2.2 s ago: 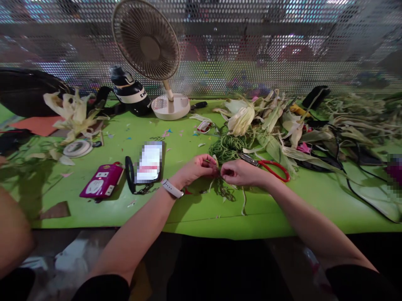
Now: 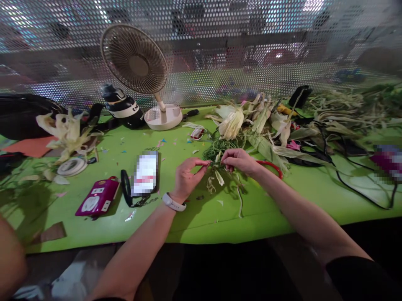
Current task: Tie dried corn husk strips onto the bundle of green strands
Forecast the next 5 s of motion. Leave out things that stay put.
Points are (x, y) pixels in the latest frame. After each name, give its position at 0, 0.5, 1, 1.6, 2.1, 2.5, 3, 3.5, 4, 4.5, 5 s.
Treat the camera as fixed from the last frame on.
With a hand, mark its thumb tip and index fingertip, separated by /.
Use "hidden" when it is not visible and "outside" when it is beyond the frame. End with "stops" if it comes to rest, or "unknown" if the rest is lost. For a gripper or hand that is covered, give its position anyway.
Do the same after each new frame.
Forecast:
red and yellow handled scissors: (258, 163) (258, 163) (258, 163) (258, 163) (258, 163) (258, 163) (252, 165) (260, 162) (256, 166) (240, 159) (239, 161)
small tied bunch of corn husk strips: (215, 167) (215, 166) (213, 173) (214, 175) (218, 169) (218, 167) (202, 155) (206, 156) (204, 154) (200, 153) (203, 156)
left hand: (209, 167)/(209, 165) (208, 168)/(215, 166) (211, 174)/(211, 178) (211, 175)/(208, 182) (208, 161)/(214, 162) (217, 171)/(216, 164) (203, 156)/(201, 153) (206, 159)/(204, 153) (203, 159)/(198, 146) (199, 156)/(193, 146) (203, 160)/(197, 146)
right hand: (222, 163)/(223, 164) (221, 164)/(222, 164) (220, 173)/(222, 174) (223, 175)/(224, 176) (226, 164)/(228, 164) (231, 156)/(229, 159) (257, 168)/(261, 166) (271, 169)/(275, 167) (254, 181)/(255, 168) (240, 168)/(241, 155) (239, 169)/(242, 158)

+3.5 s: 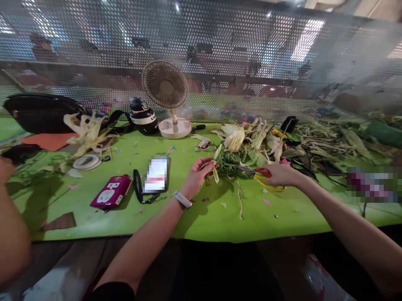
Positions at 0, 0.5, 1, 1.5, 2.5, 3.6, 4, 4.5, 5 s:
red and yellow handled scissors: (258, 173) (254, 176) (240, 169) (240, 170) (240, 180) stops
left hand: (214, 165)/(212, 160) (213, 163)/(207, 153) (209, 162)/(203, 153) (212, 165)/(206, 154) (209, 162)/(202, 151) (210, 164)/(204, 152) stops
right hand: (267, 180)/(270, 178) (253, 188)/(254, 177) (241, 177)/(241, 165) (240, 177)/(242, 168) (246, 184)/(241, 192) (249, 181)/(242, 196) stops

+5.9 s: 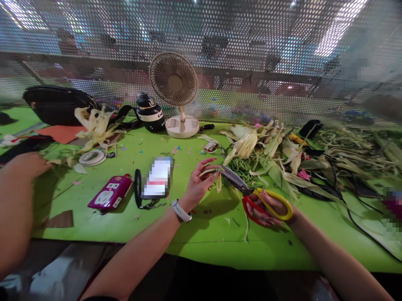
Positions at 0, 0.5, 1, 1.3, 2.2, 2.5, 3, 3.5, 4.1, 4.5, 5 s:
red and yellow handled scissors: (252, 194) (253, 200) (254, 190) (254, 191) (254, 191) (253, 191) (254, 192) (252, 191) (244, 157) (234, 158) (235, 161)
small tied bunch of corn husk strips: (219, 169) (219, 169) (220, 170) (223, 171) (223, 171) (223, 172) (223, 172) (222, 173) (223, 177) (224, 180) (227, 181)
left hand: (218, 174)/(214, 161) (217, 172)/(212, 160) (220, 174)/(213, 161) (223, 178)/(218, 164) (223, 177)/(218, 163) (223, 177)/(218, 163) (223, 177)/(218, 164) (223, 177)/(218, 164) (226, 181)/(219, 172) (229, 184)/(226, 178) (225, 180)/(224, 177)
right hand: (259, 192)/(252, 214) (261, 206)/(250, 211) (255, 200)/(252, 199) (253, 201)/(251, 200) (253, 200)/(250, 200) (252, 201)/(250, 200) (252, 201)/(250, 200) (248, 198)/(257, 202) (227, 167)/(236, 167) (221, 169)/(230, 163) (223, 169)/(232, 161)

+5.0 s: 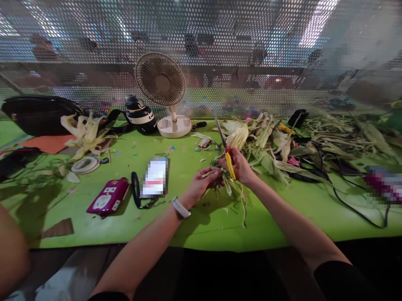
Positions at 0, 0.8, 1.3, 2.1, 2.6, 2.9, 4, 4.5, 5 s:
red and yellow handled scissors: (227, 154) (228, 156) (229, 155) (227, 156) (228, 157) (227, 156) (228, 154) (231, 153) (233, 171)
small tied bunch of corn husk strips: (222, 173) (218, 171) (218, 170) (214, 168) (215, 171) (215, 173) (216, 168) (203, 163) (181, 152)
left hand: (219, 173)/(219, 170) (216, 170)/(216, 164) (216, 169)/(214, 165) (207, 164)/(211, 161) (211, 168)/(213, 163) (213, 172)/(213, 168) (213, 169)/(211, 166) (206, 161)/(205, 165) (185, 153)/(185, 152)
right hand: (216, 162)/(225, 155) (221, 171)/(222, 162) (220, 172)/(222, 161) (220, 171)/(223, 165) (226, 172)/(224, 167) (225, 173)/(221, 169) (221, 169)/(225, 162) (223, 163)/(228, 158) (229, 179)/(234, 179)

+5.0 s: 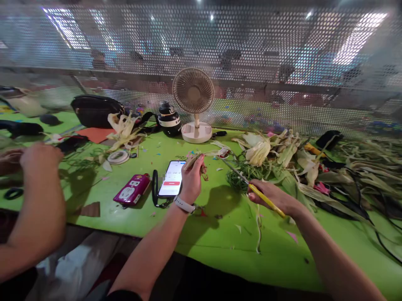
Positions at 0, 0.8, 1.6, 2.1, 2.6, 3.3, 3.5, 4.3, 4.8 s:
small tied bunch of corn husk strips: (202, 159) (212, 165) stops
left hand: (206, 160)/(207, 159) (217, 165)/(217, 167) stops

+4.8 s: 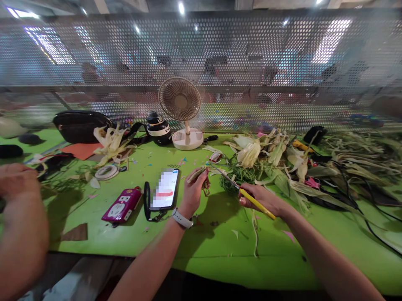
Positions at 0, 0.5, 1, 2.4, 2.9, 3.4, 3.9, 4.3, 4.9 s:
red and yellow handled scissors: (242, 191) (246, 187) (245, 187) (244, 190) (244, 190) (250, 196) (245, 202) (240, 208) (240, 208)
small tied bunch of corn husk strips: (207, 171) (208, 167) (209, 168) (209, 169) (206, 169) (205, 168) (215, 174) (231, 184) (231, 185)
left hand: (209, 172)/(208, 175) (208, 172)/(207, 166) (209, 172)/(208, 165) (209, 171)/(209, 168) (207, 170)/(207, 166) (206, 170)/(206, 168) (214, 175)/(214, 172) (230, 189)/(229, 184) (227, 186)/(225, 190)
right hand: (238, 201)/(242, 200) (241, 196)/(246, 197) (241, 196)/(245, 198) (240, 199)/(245, 199) (239, 199)/(247, 198) (246, 207)/(255, 203) unknown

